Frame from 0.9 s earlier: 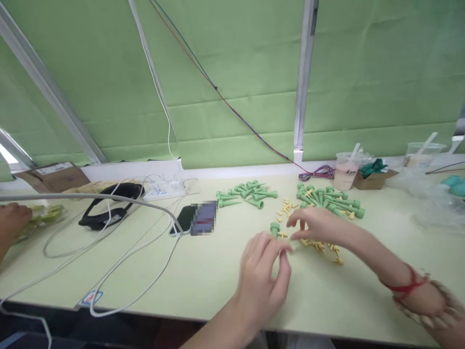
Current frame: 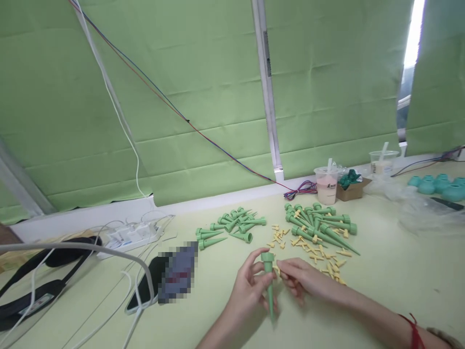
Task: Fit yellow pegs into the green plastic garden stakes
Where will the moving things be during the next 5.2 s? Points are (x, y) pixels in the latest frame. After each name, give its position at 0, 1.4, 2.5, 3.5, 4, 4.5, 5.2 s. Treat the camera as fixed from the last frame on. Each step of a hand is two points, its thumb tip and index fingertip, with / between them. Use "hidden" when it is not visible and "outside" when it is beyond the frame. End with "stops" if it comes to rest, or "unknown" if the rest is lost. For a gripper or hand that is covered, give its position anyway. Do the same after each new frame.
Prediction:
green plastic garden stake: (269, 275) (274, 280) (268, 276) (273, 274) (276, 291) (273, 281) (273, 282)
yellow plastic peg: (277, 270) (282, 275) (272, 260) (282, 274) (288, 274) (280, 275) (282, 278)
left hand: (278, 273)/(271, 252) (280, 279)/(267, 246) (273, 267)/(260, 245) (276, 282)/(277, 255) (285, 284)/(279, 260) (280, 285)/(274, 255) (281, 288)/(278, 263)
right hand: (276, 261)/(288, 283) (277, 261)/(285, 290) (281, 272)/(272, 256) (279, 267)/(287, 292) (283, 277)/(294, 294) (278, 272)/(296, 298) (278, 265)/(299, 291)

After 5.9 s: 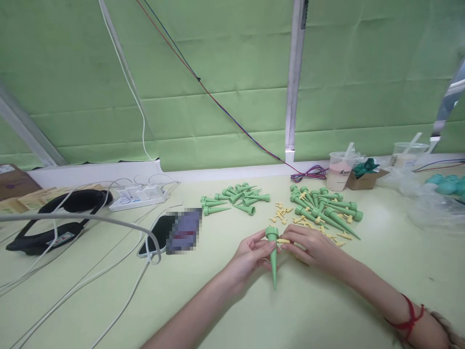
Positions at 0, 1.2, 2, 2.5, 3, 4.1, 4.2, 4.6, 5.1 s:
green plastic garden stake: (273, 252) (275, 239) (277, 253) (278, 247) (275, 252) (273, 244) (272, 246) (278, 253) (277, 253)
yellow plastic peg: (283, 241) (284, 242) (286, 242) (287, 246) (284, 240) (280, 231) (281, 233) (286, 244) (284, 241)
left hand: (278, 242)/(280, 234) (278, 249)/(279, 226) (285, 247)/(280, 229) (283, 252)/(282, 228) (282, 244)/(282, 231) (278, 241)/(267, 217) (279, 241)/(270, 219) (284, 252)/(277, 225) (285, 250)/(278, 226)
right hand: (284, 245)/(280, 246) (282, 232)/(292, 261) (285, 243)/(288, 249) (283, 232)/(298, 253) (286, 243)/(285, 246) (282, 245)/(282, 237) (284, 244)/(281, 235) (288, 244)/(298, 258) (282, 234)/(292, 257)

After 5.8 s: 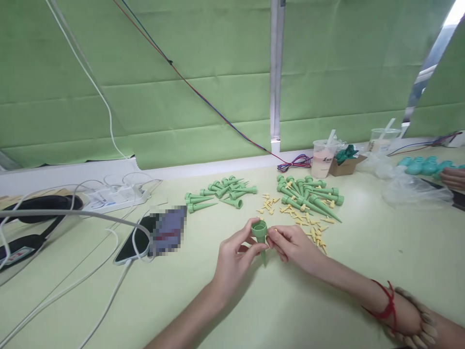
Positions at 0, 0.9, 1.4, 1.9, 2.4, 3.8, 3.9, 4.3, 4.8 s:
green plastic garden stake: (260, 236) (255, 241) (258, 241) (257, 241) (259, 242) stops
left hand: (265, 243)/(262, 221) (262, 233)/(260, 216) (265, 239)/(261, 218) (262, 232)/(261, 217) (265, 241)/(258, 221) (266, 235)/(259, 218) stops
right hand: (266, 228)/(274, 250) (267, 236)/(271, 234) (266, 225)/(279, 249) (268, 230)/(264, 225) (271, 235)/(265, 236) (270, 228)/(275, 245) (269, 223)/(279, 246) (266, 221)/(282, 245) (269, 231)/(268, 243)

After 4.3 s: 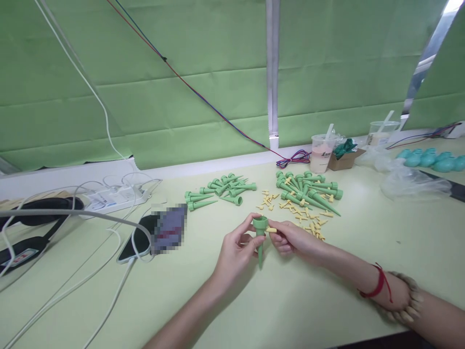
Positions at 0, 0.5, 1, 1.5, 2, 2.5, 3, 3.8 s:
green plastic garden stake: (260, 237) (259, 240) (259, 233) (258, 237) (257, 235) (249, 227) (257, 234) (253, 230)
yellow plastic peg: (271, 230) (266, 226) (264, 233) (265, 226) (264, 224) (254, 215) (263, 223) (259, 217)
left hand: (265, 235)/(262, 217) (266, 233)/(260, 216) (263, 237)/(258, 217) (263, 232)/(255, 216) (264, 230)/(254, 214) (254, 221)/(243, 206) (264, 229)/(256, 213) (257, 223)/(252, 211)
right hand: (265, 217)/(281, 239) (268, 227)/(267, 238) (264, 225)/(271, 246) (263, 226)/(273, 241) (261, 230)/(266, 237) (291, 202)/(285, 199) (290, 207)/(285, 205) (272, 214)/(269, 210)

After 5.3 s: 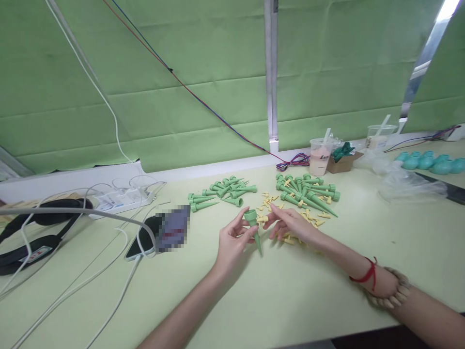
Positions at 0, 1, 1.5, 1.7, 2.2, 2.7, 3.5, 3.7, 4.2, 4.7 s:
right hand: (269, 204)/(263, 224) (267, 229)/(262, 209) (266, 227)/(263, 210) (267, 228)/(263, 210) (267, 228)/(263, 210) (268, 228)/(263, 210) (265, 225)/(262, 209) (264, 222)/(261, 216) (263, 222)/(263, 223) (266, 221)/(267, 227)

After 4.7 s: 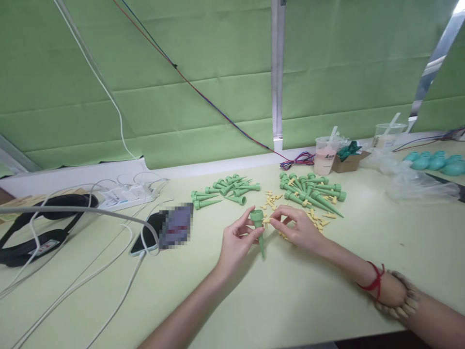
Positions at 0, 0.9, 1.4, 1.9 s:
left hand: (264, 227)/(256, 207) (267, 230)/(260, 210) (265, 225)/(260, 211) (270, 228)/(265, 214)
right hand: (271, 220)/(272, 226) (271, 220)/(278, 234) (272, 220)/(275, 228) (271, 223)/(277, 233)

